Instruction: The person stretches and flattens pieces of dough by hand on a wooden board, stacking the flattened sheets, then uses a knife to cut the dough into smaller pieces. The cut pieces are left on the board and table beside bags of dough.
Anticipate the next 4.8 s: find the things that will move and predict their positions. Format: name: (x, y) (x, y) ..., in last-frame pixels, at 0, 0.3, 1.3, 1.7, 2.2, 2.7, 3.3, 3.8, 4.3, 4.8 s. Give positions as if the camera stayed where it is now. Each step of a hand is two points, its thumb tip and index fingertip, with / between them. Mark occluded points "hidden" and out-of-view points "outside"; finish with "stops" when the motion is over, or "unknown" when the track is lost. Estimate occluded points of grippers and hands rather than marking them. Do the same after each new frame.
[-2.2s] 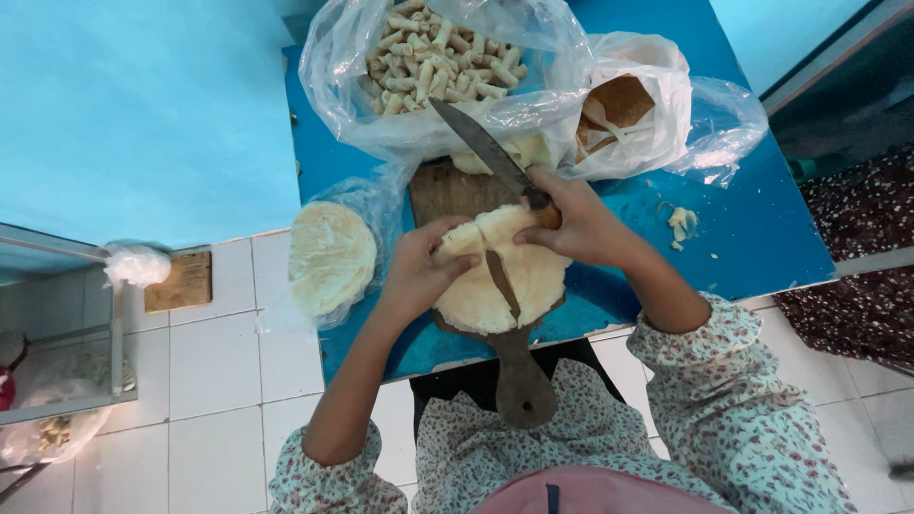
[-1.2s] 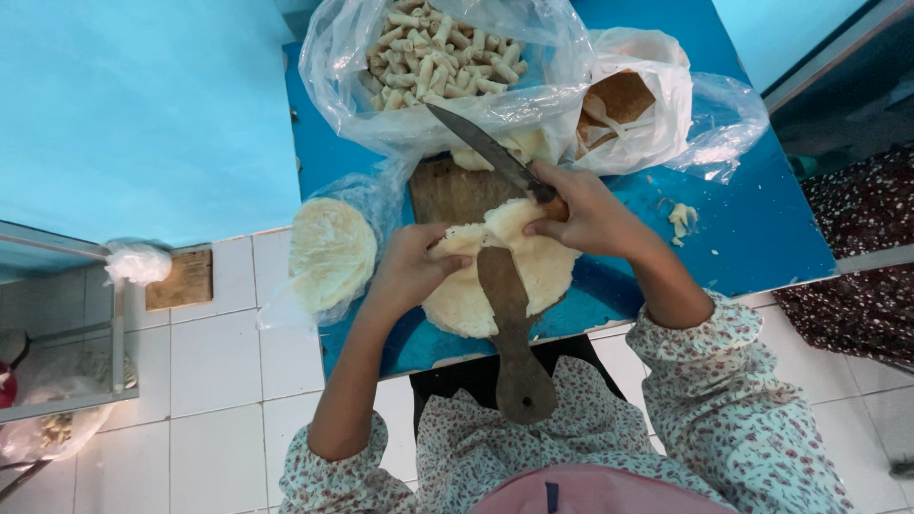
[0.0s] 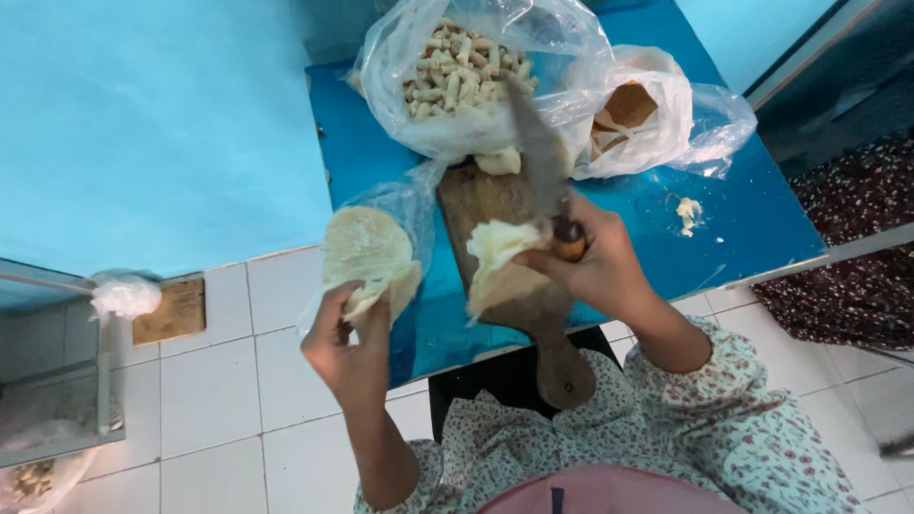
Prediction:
kitchen knife with wooden handle: (544, 168) (572, 151) (632, 137) (586, 136) (609, 193) (565, 261) (538, 260) (522, 248) stops
pale half-round stack of dough sheets: (383, 294) (382, 299) (548, 251) (534, 247) (547, 235) (525, 239) (509, 240) (497, 233) stops
left hand: (383, 296)/(362, 285) (377, 302)/(354, 292) (519, 261)/(494, 231) (503, 260)/(476, 224) (548, 264)/(529, 227) (542, 284)/(521, 246) (527, 281)/(500, 238) (513, 273)/(491, 232) stops
right hand: (526, 260)/(544, 214) (530, 229)/(556, 211) (583, 230)/(612, 209) (555, 216)/(578, 195) (621, 239)/(628, 208) (600, 318)/(585, 255) (570, 323)/(553, 257) (570, 313)/(532, 244) (568, 307)/(533, 242) (580, 305)/(538, 239)

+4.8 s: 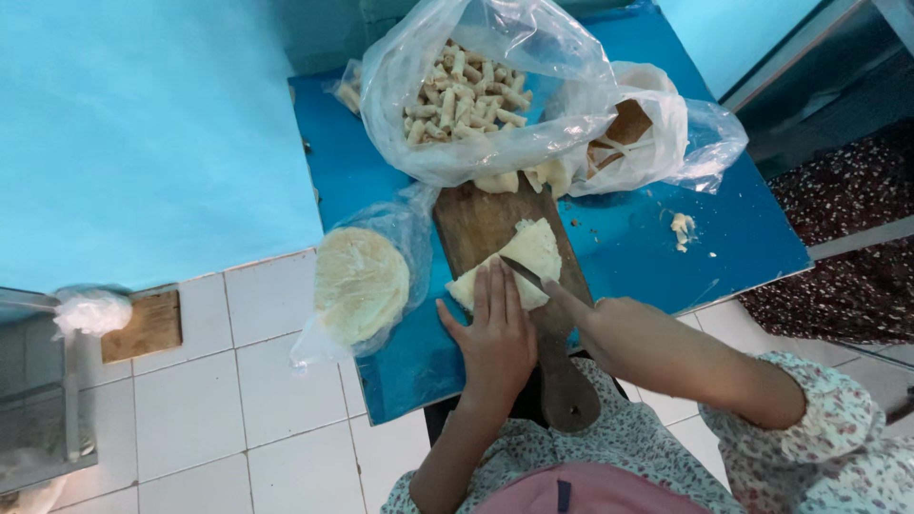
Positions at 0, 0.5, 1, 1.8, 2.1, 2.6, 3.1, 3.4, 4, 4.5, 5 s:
kitchen knife with wooden handle: (541, 284) (551, 290) (562, 301) (584, 313) (572, 313) (567, 312) (576, 320) (588, 334) (664, 308) (551, 254) (535, 262)
pale half-round stack of dough sheets: (511, 268) (516, 270) (524, 276) (535, 280) (530, 279) (525, 275) (524, 274) (530, 279) (543, 285) (555, 292) (564, 301)
left hand: (523, 312)/(503, 266) (527, 315)/(507, 270) (531, 318)/(513, 274) (544, 331)/(536, 292) (540, 326)/(531, 292) (538, 327)/(526, 290) (537, 324)/(525, 287) (541, 329)/(531, 293) (543, 321)/(526, 285) (542, 292)/(522, 259) (551, 308)/(543, 270)
right hand: (595, 343)/(550, 274) (607, 351)/(564, 281) (621, 362)/(578, 294) (644, 373)/(598, 304) (626, 380)/(585, 305) (622, 386)/(586, 312) (642, 393)/(599, 317) (651, 403)/(609, 325) (671, 360)/(668, 309) (575, 287)/(559, 243) (579, 299)/(560, 254)

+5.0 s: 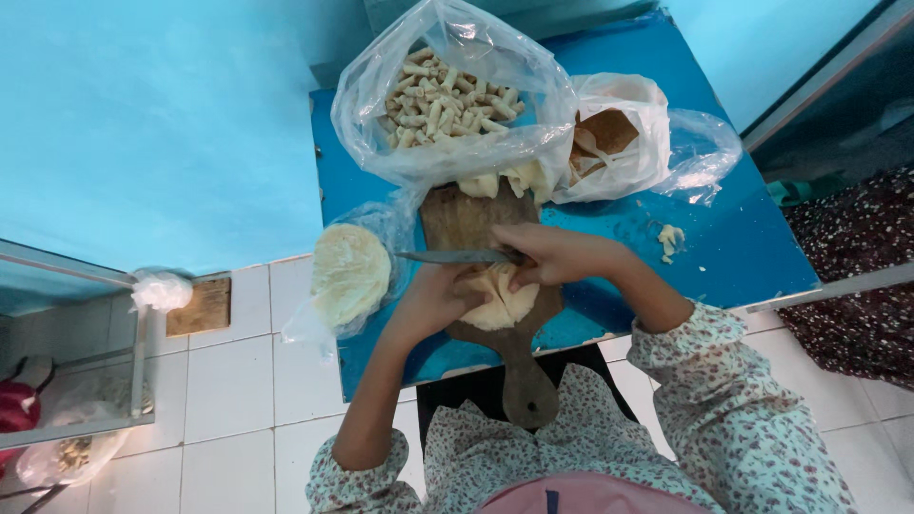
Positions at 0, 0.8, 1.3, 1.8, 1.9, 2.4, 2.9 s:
kitchen knife with wooden handle: (471, 257) (489, 266) (497, 253) (506, 233) (490, 231) (532, 299) (504, 318)
pale half-round stack of dough sheets: (498, 296) (495, 313) (492, 308) (494, 303) (492, 295) (486, 275) (475, 278)
left hand: (486, 301)/(484, 266) (483, 313)/(478, 295) (476, 304)/(469, 292) (470, 300)/(465, 290) (471, 293)/(461, 275) (482, 310)/(489, 285) (467, 318)/(475, 298)
right hand: (512, 294)/(496, 251) (513, 305)/(515, 267) (519, 295)/(524, 260) (520, 285)/(526, 250) (512, 276)/(521, 245) (559, 355)/(556, 292) (526, 391)/(523, 326)

